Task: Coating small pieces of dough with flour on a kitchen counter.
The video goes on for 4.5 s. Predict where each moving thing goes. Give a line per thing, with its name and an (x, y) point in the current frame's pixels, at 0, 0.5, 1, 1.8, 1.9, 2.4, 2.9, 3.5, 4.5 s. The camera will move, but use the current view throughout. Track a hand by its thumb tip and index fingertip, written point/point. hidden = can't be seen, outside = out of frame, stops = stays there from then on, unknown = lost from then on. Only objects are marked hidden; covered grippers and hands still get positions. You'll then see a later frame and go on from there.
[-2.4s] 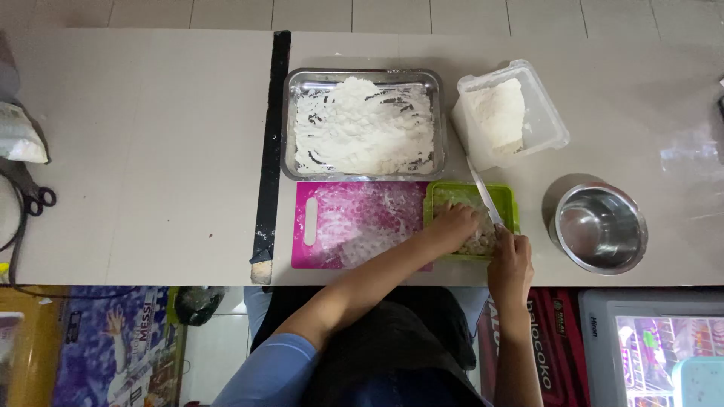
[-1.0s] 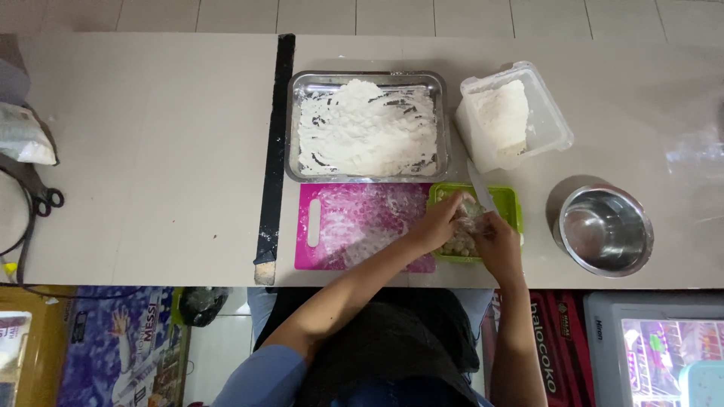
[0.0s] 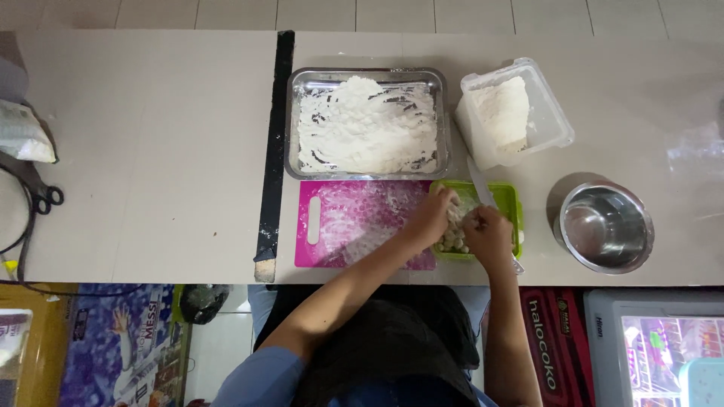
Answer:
steel kitchen knife: (490, 208) (490, 208) (490, 208) (490, 208) (490, 208) (494, 208) (494, 206) (394, 240) (391, 241)
small dough piece: (452, 208) (408, 198) hidden hidden hidden (357, 210) (360, 216) stops
left hand: (440, 215)/(454, 203) (410, 184)/(422, 182) (361, 187)/(383, 164) (354, 200)/(395, 183) (343, 198)/(383, 173) (358, 215)/(362, 198) (359, 225)/(363, 208) (356, 220)/(358, 213) (355, 222)/(354, 219)
right hand: (472, 220)/(474, 217) (466, 208)/(469, 197) (372, 221)/(374, 182) (373, 192)/(396, 182) (364, 204)/(380, 184) (494, 232)/(504, 214) (491, 231)/(498, 211) (409, 268)/(399, 241) (412, 273)/(395, 245)

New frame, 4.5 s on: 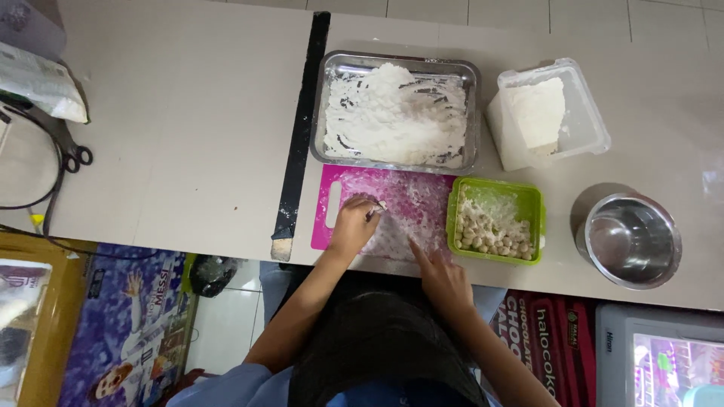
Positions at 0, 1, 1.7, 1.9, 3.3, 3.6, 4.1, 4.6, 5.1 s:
steel kitchen knife: (409, 235) (410, 216) stops
small dough piece: (378, 209) (367, 205) (372, 181) (393, 152) hidden hidden hidden hidden hidden
small dough piece: hidden hidden hidden hidden hidden (501, 215) (502, 214) (518, 218) (450, 206)
left hand: (376, 213)/(375, 210) (364, 211)/(369, 199) (376, 183)/(379, 177) (398, 160)/(400, 150) (473, 222)/(498, 198) (481, 223)/(499, 193) (490, 216)/(492, 210) (483, 203)/(488, 204) (438, 201)/(449, 196)
right hand: (427, 269)/(413, 239) (406, 223)/(398, 210) (411, 189)/(408, 184) (433, 163)/(435, 158) (488, 219)/(492, 208) (504, 221)/(504, 212) (508, 219)/(508, 216) (523, 223)/(524, 213) (457, 214)/(458, 204)

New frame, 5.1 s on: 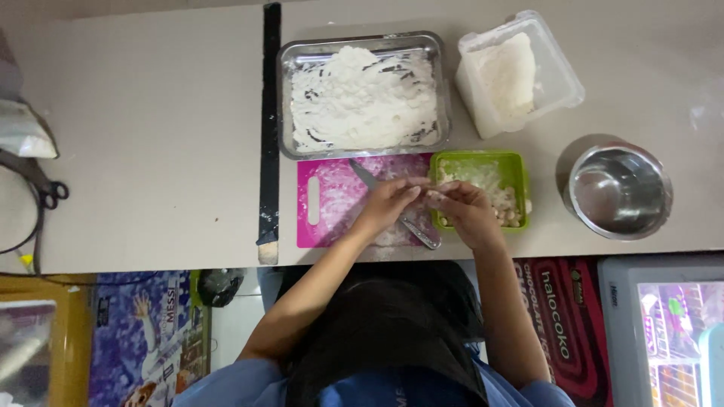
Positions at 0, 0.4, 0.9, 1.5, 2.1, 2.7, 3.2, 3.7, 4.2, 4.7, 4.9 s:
steel kitchen knife: (393, 206) (393, 206) (393, 206) (398, 210) (396, 233) (385, 227) (403, 208) stops
small dough piece: (431, 193) (387, 199) (374, 203) (355, 206) (352, 206) (355, 206) (344, 207) (341, 203) (346, 201) (366, 196) (374, 182)
cut dough half: hidden hidden hidden hidden hidden hidden (360, 184) (360, 184) (377, 183) (410, 180) (401, 179)
left hand: (418, 190)/(429, 183) (379, 204)/(384, 193) (368, 204)/(372, 197) (352, 213)/(357, 204) (354, 213)/(355, 207) (355, 216)/(354, 208) (347, 209)/(349, 196) (342, 211)/(346, 196) (347, 202)/(349, 193) (364, 197)/(369, 189) (370, 187)/(375, 178)
right hand: (440, 200)/(439, 190) (395, 210)/(393, 200) (389, 214)/(386, 208) (410, 232)/(406, 208) (421, 254)/(404, 230) (408, 248)/(391, 225) (425, 241)/(411, 217) (391, 206)/(380, 193) (379, 186)/(372, 180) (413, 182)/(408, 177) (410, 179)/(409, 176)

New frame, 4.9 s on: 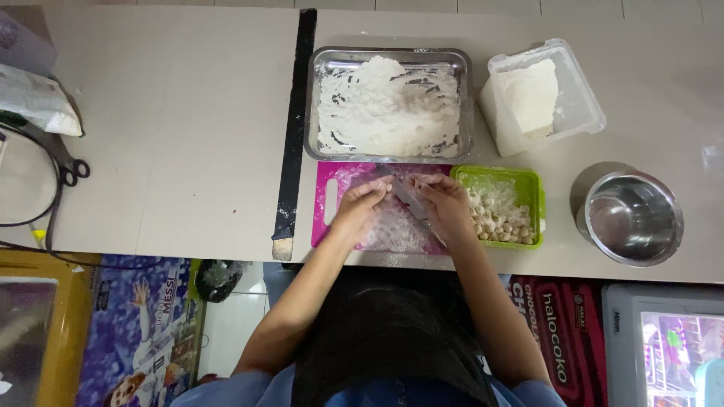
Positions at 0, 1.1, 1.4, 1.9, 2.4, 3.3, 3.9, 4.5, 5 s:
small dough piece: hidden hidden hidden (490, 208) (440, 200) (388, 209) (390, 216) (373, 211) (374, 207)
left hand: (384, 188)/(389, 180) (457, 217)/(469, 201) (464, 219)/(472, 196) (482, 213)/(485, 201) (432, 199)/(439, 193) (385, 213)/(389, 199) (387, 219)/(392, 208) (370, 214)/(373, 203) (372, 212)/(376, 204)
right hand: (424, 184)/(423, 180) (485, 211)/(478, 201) (486, 210)/(486, 204) (499, 210)/(498, 203) (446, 208)/(445, 197) (399, 217)/(401, 212) (395, 221)/(395, 211) (427, 239)/(421, 225) (424, 238)/(419, 218)

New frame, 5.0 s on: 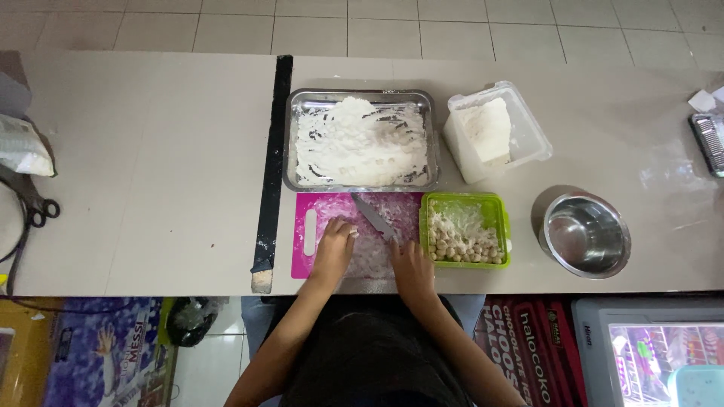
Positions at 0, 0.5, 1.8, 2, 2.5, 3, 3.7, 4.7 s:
steel kitchen knife: (393, 236) (387, 231) (379, 253) (377, 248) (392, 256) (385, 229) stops
small dough piece: (353, 232) (348, 231) (346, 228) (345, 228) (343, 227) (338, 225) (334, 227) (351, 193)
left hand: (351, 237)/(355, 228) (351, 238)/(350, 229) (347, 236)/(346, 231) (347, 235)/(343, 229) (344, 233)/(338, 223) (336, 232)/(339, 218) (336, 228)/(344, 222) (351, 199)/(360, 190)
right hand: (402, 260)/(397, 241) (396, 258)/(394, 238) (394, 266)/(381, 247) (391, 263)/(380, 247) (412, 274)/(406, 268) (388, 246)/(385, 237) (371, 235)/(359, 229) (383, 199)/(383, 195)

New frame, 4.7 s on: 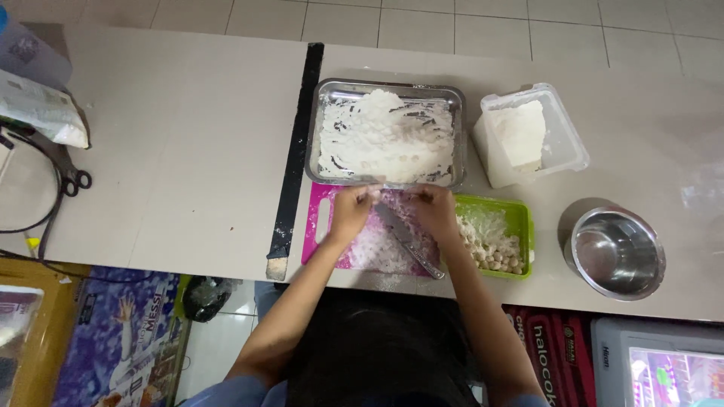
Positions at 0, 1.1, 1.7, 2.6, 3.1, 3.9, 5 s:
steel kitchen knife: (407, 241) (407, 241) (407, 241) (407, 241) (407, 241) (401, 242) (386, 244)
small dough piece: hidden hidden hidden hidden (400, 230) (363, 222) (354, 221)
left hand: (373, 196)/(382, 187) (446, 241)/(453, 232) (441, 260)/(459, 245) (441, 240)/(445, 228) (397, 235)/(405, 225) (362, 224)/(365, 216) (355, 226)/(356, 219)
right hand: (406, 198)/(406, 194) (489, 242)/(487, 231) (467, 244)/(473, 235) (483, 223)/(476, 216) (407, 237)/(415, 229) (403, 255)/(403, 234) (400, 264)/(391, 247)

